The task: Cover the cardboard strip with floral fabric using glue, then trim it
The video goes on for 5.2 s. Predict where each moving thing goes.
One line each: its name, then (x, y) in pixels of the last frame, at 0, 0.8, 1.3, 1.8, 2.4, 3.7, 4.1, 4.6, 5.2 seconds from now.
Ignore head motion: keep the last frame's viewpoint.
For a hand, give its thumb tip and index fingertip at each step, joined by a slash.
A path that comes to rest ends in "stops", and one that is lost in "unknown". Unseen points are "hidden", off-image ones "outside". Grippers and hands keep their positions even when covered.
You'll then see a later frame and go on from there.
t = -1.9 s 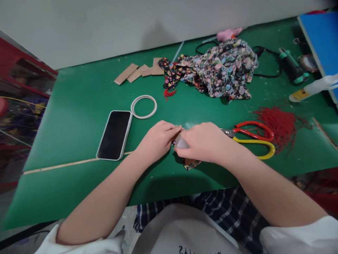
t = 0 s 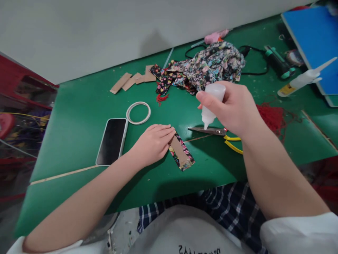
white glue bottle with yellow label: (212, 102) (215, 103) (218, 102) (216, 100) (198, 109) (200, 108) (200, 110) (206, 106) (214, 101)
cardboard strip wrapped in floral fabric: (181, 152) (184, 154) (183, 159) (183, 157) (186, 163) stops
left hand: (169, 140)/(176, 132) (173, 143)/(176, 135) (174, 142)/(176, 131) (167, 136)/(172, 121) (147, 117)/(150, 117) (183, 136)/(189, 133) (183, 141)/(186, 141) (179, 139)/(183, 143) (181, 146)/(186, 152)
right hand: (198, 94)/(203, 103) (201, 93)/(207, 106) (206, 93)/(204, 99) (202, 94)/(210, 102) (191, 98)/(192, 107) (209, 75)/(189, 103) (209, 76)/(189, 105) (221, 66)/(194, 98) (228, 65)/(201, 92)

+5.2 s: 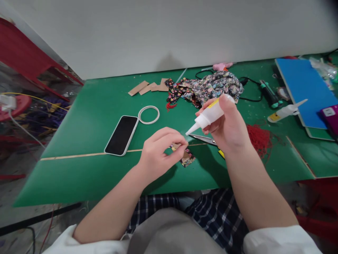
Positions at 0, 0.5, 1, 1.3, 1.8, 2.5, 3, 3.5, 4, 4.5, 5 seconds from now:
white glue bottle with yellow label: (211, 114) (214, 113) (215, 116) (212, 117) (214, 116) (219, 115) (215, 117) (218, 115) (224, 114) (225, 117) (226, 116)
left hand: (183, 142)/(186, 146) (181, 137)/(185, 134) (183, 137)/(185, 134) (184, 134)/(182, 135) (180, 132)/(182, 134) (180, 132)/(183, 129) (183, 131)/(183, 134) (181, 133)/(184, 135) (183, 138)/(187, 138) (189, 128)/(189, 131) (190, 127)/(189, 130)
right hand: (222, 93)/(203, 107) (224, 96)/(208, 106) (214, 105)/(208, 109) (201, 111)/(202, 113) (207, 109)/(207, 112) (219, 104)/(213, 108) (205, 112)/(207, 113) (211, 107)/(211, 111) (223, 104)/(218, 107) (221, 109)/(217, 109) (225, 107)/(219, 108)

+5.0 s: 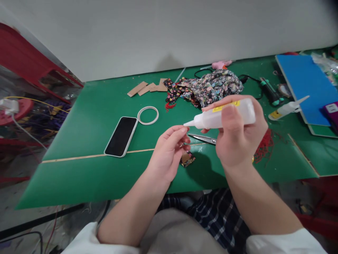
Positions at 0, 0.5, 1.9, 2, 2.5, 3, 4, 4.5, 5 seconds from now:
white glue bottle with yellow label: (223, 116) (231, 112) (178, 123) (179, 123) (177, 124) (177, 124) (177, 127) (179, 125) (184, 122)
cardboard strip wrapped in floral fabric: (185, 156) (185, 156) (181, 149) stops
left hand: (188, 128)/(187, 130) (187, 128)/(185, 129) (169, 145)/(172, 143) (169, 144)/(173, 143) stops
right hand: (222, 107)/(217, 108) (244, 89)/(223, 105) (169, 123)/(177, 122) (169, 123)/(178, 122) (169, 125)/(176, 122) (169, 126)/(175, 124) (170, 130)/(175, 125) (172, 126)/(178, 123) (180, 117)/(184, 119)

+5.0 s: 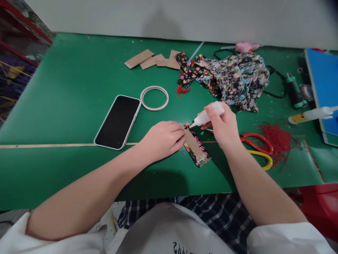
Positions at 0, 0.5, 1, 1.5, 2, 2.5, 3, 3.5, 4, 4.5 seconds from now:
white glue bottle with yellow label: (208, 114) (207, 116) (209, 126) (213, 116) (206, 120) (204, 121) (205, 122) (233, 113) (206, 133) (202, 142)
right hand: (207, 107)/(206, 110) (201, 113)/(204, 112) (198, 131)/(200, 123) (209, 110)/(209, 112) (197, 121)/(200, 116) (194, 124)/(198, 118) (194, 124)/(198, 119) (228, 103)/(221, 110) (200, 118)/(196, 129) (192, 132)/(200, 141)

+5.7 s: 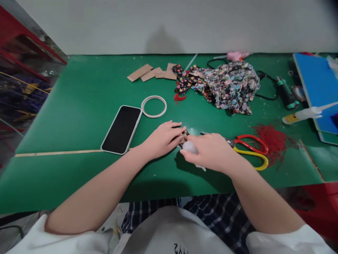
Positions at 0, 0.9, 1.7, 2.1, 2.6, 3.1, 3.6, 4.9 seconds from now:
white glue bottle with yellow label: (191, 150) (209, 142) (210, 132) (209, 132) (209, 133) (208, 133) (215, 127) (220, 127)
cardboard strip wrapped in floral fabric: (186, 140) (194, 150) stops
left hand: (182, 137)/(185, 136) (174, 128)/(175, 129) (175, 130)/(171, 131) (172, 125)/(176, 124) (172, 131)/(171, 128) (174, 129)/(174, 130) (167, 121)/(165, 131) (192, 161)/(191, 150)
right hand: (185, 148)/(190, 144) (198, 137)/(207, 141) (201, 125)/(203, 131) (200, 124)/(202, 132) (199, 125)/(202, 133) (199, 125)/(203, 131) (214, 112)/(212, 123) (212, 124)/(217, 125)

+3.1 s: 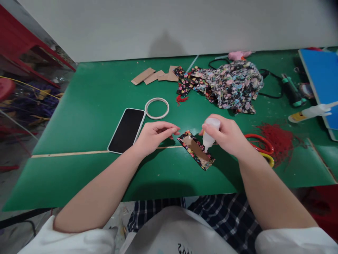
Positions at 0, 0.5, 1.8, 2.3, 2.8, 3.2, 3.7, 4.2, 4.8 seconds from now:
white glue bottle with yellow label: (210, 133) (217, 127) (222, 127) (214, 129) (215, 129) (213, 130) (215, 130) (215, 133) (220, 136)
left hand: (176, 130)/(176, 130) (169, 122)/(168, 132) (195, 161)/(193, 150) (194, 159)/(194, 153) (192, 158)/(194, 153) (191, 157)/(194, 152) (191, 158)/(195, 151) (192, 158)/(193, 153) (191, 158)/(192, 155)
right hand: (201, 125)/(205, 131) (215, 112)/(214, 123) (214, 124)/(219, 125) (202, 128)/(210, 127) (204, 129)/(210, 127) (204, 129)/(211, 127) (205, 129)/(212, 127) (205, 133)/(211, 131) (209, 137)/(215, 135)

